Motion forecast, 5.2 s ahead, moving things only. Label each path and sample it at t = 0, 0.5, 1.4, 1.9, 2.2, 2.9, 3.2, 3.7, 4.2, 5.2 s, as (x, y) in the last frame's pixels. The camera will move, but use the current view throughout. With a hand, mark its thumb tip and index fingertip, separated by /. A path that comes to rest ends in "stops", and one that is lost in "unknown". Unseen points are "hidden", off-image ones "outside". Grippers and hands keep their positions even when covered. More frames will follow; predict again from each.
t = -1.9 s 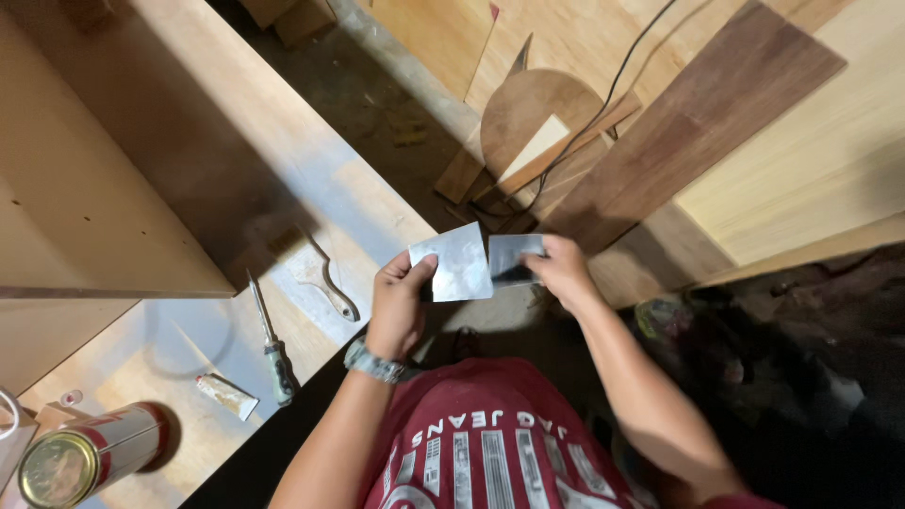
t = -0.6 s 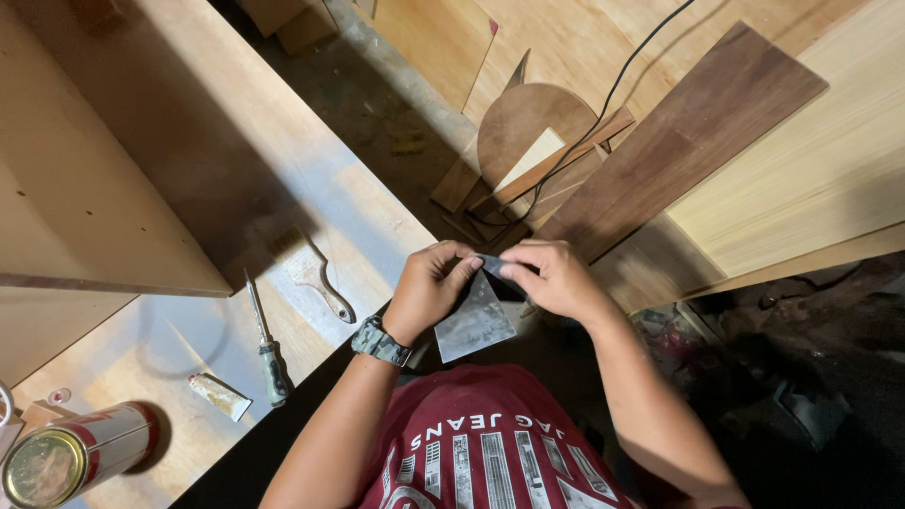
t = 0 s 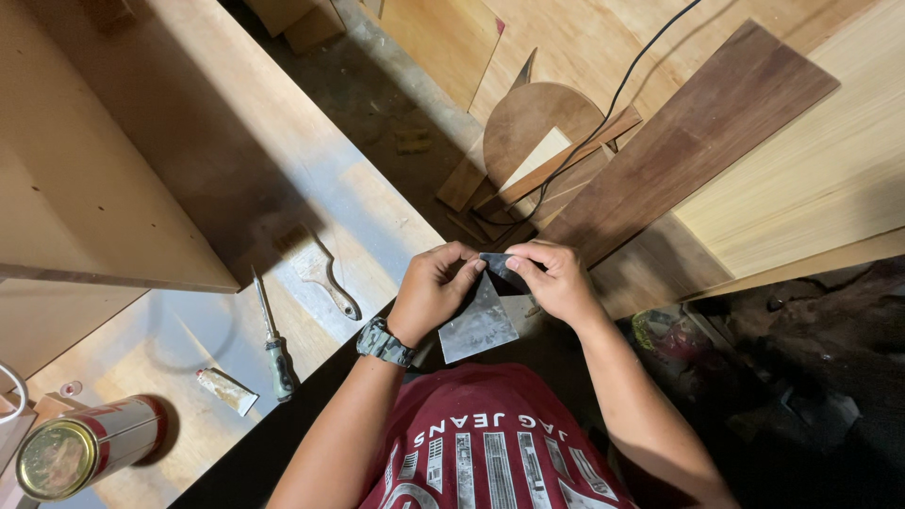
larger flat metal scraper blade: (478, 322) (455, 325) (462, 327) (426, 305) (441, 275) (465, 291) (441, 288) (366, 279) (379, 272) (350, 266)
smaller flat metal scraper blade: (496, 264) (544, 217) (473, 272) (434, 234) (413, 205) (448, 210) (416, 211) (342, 206) (346, 196) (274, 216)
left hand: (479, 264)/(480, 263) (441, 271)/(443, 286) (466, 270)/(476, 266) (408, 240)/(413, 248) (391, 226)/(397, 221) (434, 235)/(434, 214) (393, 228)/(397, 226) (302, 225)/(319, 218) (316, 223)/(334, 217) (259, 242)/(264, 237)
right hand: (510, 259)/(501, 256) (573, 205)/(570, 198) (482, 277)/(476, 268) (578, 231)/(564, 257) (489, 283)/(485, 261) (458, 266)/(455, 265) (443, 265)/(443, 265) (449, 273)/(462, 311) (405, 284)/(367, 256) (393, 306)/(386, 315)

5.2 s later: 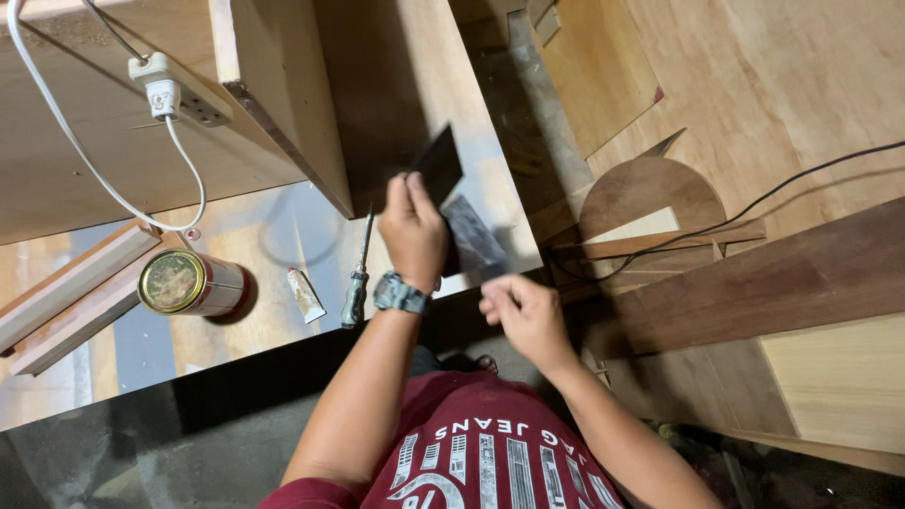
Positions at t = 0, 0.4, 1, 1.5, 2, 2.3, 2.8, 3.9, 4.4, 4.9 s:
larger flat metal scraper blade: (474, 238) (482, 225) (426, 240) (455, 242) (507, 232) (491, 252) (441, 266) (250, 319) (300, 288) (261, 310)
smaller flat metal scraper blade: (437, 167) (464, 181) (387, 184) (420, 180) (423, 236) (441, 281) (349, 328) (109, 392) (211, 388) (261, 383)
left hand: (415, 182)/(419, 181) (448, 190)/(450, 191) (366, 200)/(375, 205) (391, 198)/(403, 205) (392, 232)/(404, 242) (420, 263)/(423, 250) (320, 307)/(331, 301) (95, 347)/(129, 357) (217, 341)/(234, 334) (262, 339)/(265, 348)
right hand: (490, 290)/(480, 294) (468, 303)/(477, 242) (451, 350)/(445, 296) (464, 280)/(498, 224) (528, 229)/(534, 207) (509, 235)/(511, 204) (459, 252)/(460, 236) (281, 309)/(280, 294) (324, 314)/(332, 306) (300, 305)/(307, 288)

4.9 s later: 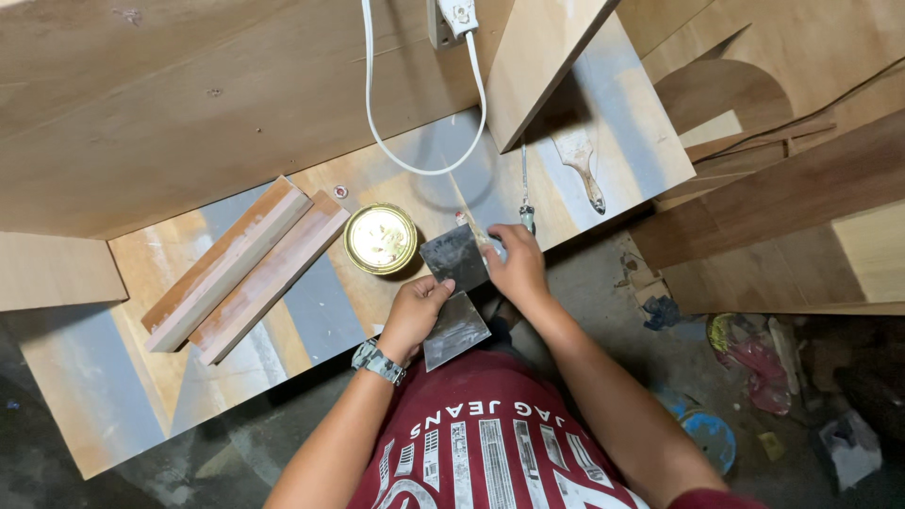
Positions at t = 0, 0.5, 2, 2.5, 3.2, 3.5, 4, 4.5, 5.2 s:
larger flat metal scraper blade: (454, 257) (459, 258) (471, 231) stops
smaller flat metal scraper blade: (455, 331) (458, 329) (369, 333) (389, 329) (381, 326) (375, 320) (360, 317) (369, 351) (460, 312)
green-handled screwdriver: (526, 206) (526, 206) (488, 279) (474, 249) (492, 260) (487, 272) (459, 249) (506, 266) (586, 252)
small squeezed tube: (477, 235) (464, 193) stops
round gold can lid: (380, 238) (380, 238) (380, 238) (380, 238) (380, 238) (380, 233) (362, 227) (435, 291) (535, 239)
left hand: (443, 289)/(446, 297) (449, 287)/(452, 296) (389, 279)/(366, 227) (405, 266)/(381, 220) (401, 269)/(379, 214) (396, 262)/(367, 209) (366, 249)/(359, 248) (392, 283)/(393, 284) (453, 264)/(467, 286)
right hand: (484, 248)/(489, 229) (487, 198)/(484, 181) (495, 299)/(479, 270) (509, 267)/(487, 255) (505, 279)/(487, 254) (492, 293)/(481, 261) (444, 263)/(437, 245) (479, 288)/(474, 267) (564, 244)/(565, 240)

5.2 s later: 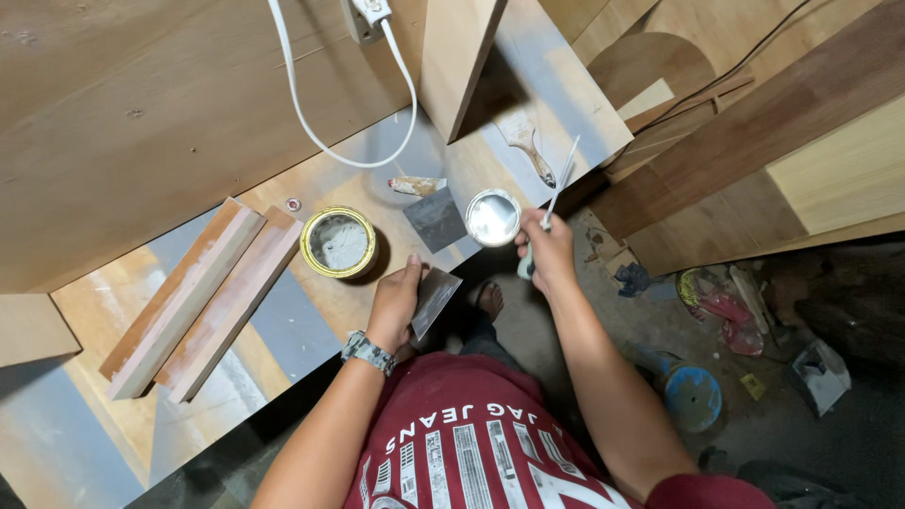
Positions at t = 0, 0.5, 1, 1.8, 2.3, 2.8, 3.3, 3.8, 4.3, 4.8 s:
smaller flat metal scraper blade: (433, 300) (410, 292) (322, 330) (348, 318) (336, 320) (342, 314) (345, 313) (312, 307) (305, 295) (303, 297)
green-handled screwdriver: (544, 222) (503, 248) (407, 258) (359, 243) (355, 231) (347, 235) (386, 220) (435, 215) (442, 242) (432, 264)
round gold can lid: (493, 218) (493, 195) stops
left hand: (418, 254)/(435, 274) (391, 303)/(390, 293) (299, 323)/(306, 313) (321, 309)/(327, 300) (314, 309)/(320, 296) (323, 305)/(329, 288) (324, 302)/(329, 284) (289, 302)/(294, 287) (284, 291)/(291, 276) (281, 290)/(287, 277)
right hand: (522, 218)/(523, 214) (500, 272)/(491, 235) (438, 278)/(412, 253) (367, 253)/(378, 233) (367, 234)/(375, 214) (350, 233)/(364, 216) (416, 199)/(433, 189) (479, 193)/(492, 191) (487, 211)/(496, 208) (466, 249)/(478, 234)

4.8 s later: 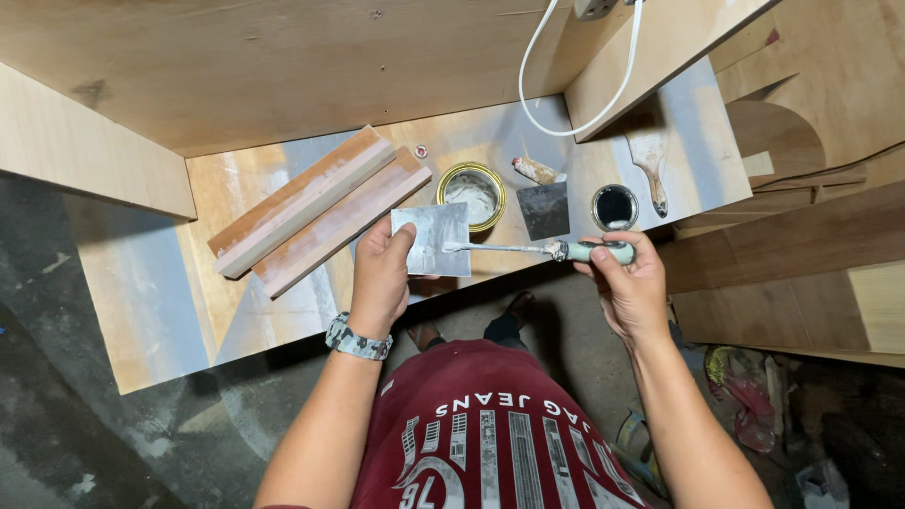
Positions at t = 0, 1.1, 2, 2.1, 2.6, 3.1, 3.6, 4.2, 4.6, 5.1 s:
smaller flat metal scraper blade: (431, 240) (440, 240) (398, 234) (403, 237) (415, 240) (406, 235) (412, 220) (436, 223) (446, 228) (452, 228)
green-handled screwdriver: (553, 250) (556, 268) (556, 202) (531, 194) (529, 196) (527, 198) (574, 213) (563, 233) (564, 246) (567, 254)
left hand: (416, 227)/(423, 216) (425, 223)/(432, 216) (376, 229)/(380, 222) (381, 227)/(386, 218) (394, 231)/(399, 220) (386, 227)/(391, 219) (397, 212)/(401, 206) (423, 212)/(427, 207) (432, 213)/(435, 210) (440, 215)/(443, 208)
right hand: (596, 246)/(609, 236) (583, 282)/(579, 263) (585, 213)/(573, 204) (560, 193)/(553, 199) (498, 195)/(499, 198) (554, 204)/(543, 197) (593, 230)/(591, 209) (583, 249)/(581, 223) (583, 268)/(568, 232) (585, 272)/(578, 243)

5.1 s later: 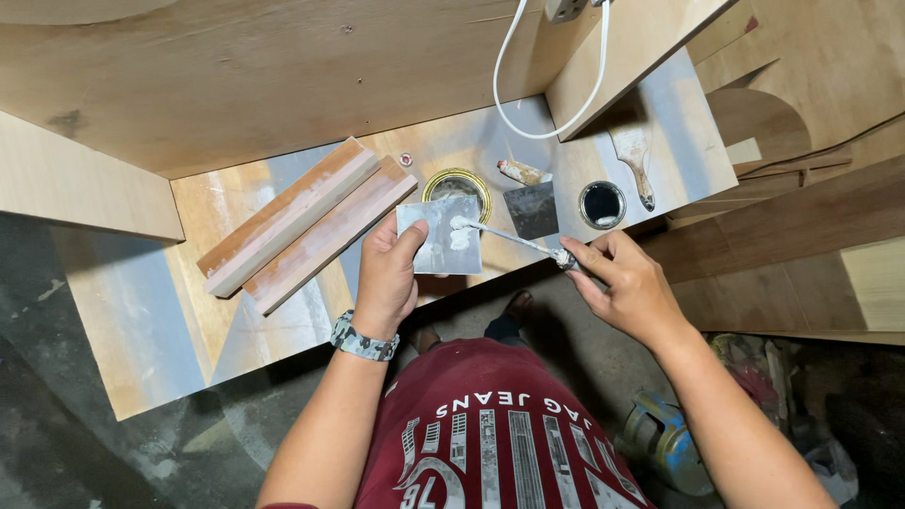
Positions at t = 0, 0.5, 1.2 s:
green-handled screwdriver: (556, 254) (555, 263) (553, 275)
right hand: (575, 272)/(566, 244) (574, 281)/(564, 255) (570, 293)/(559, 270)

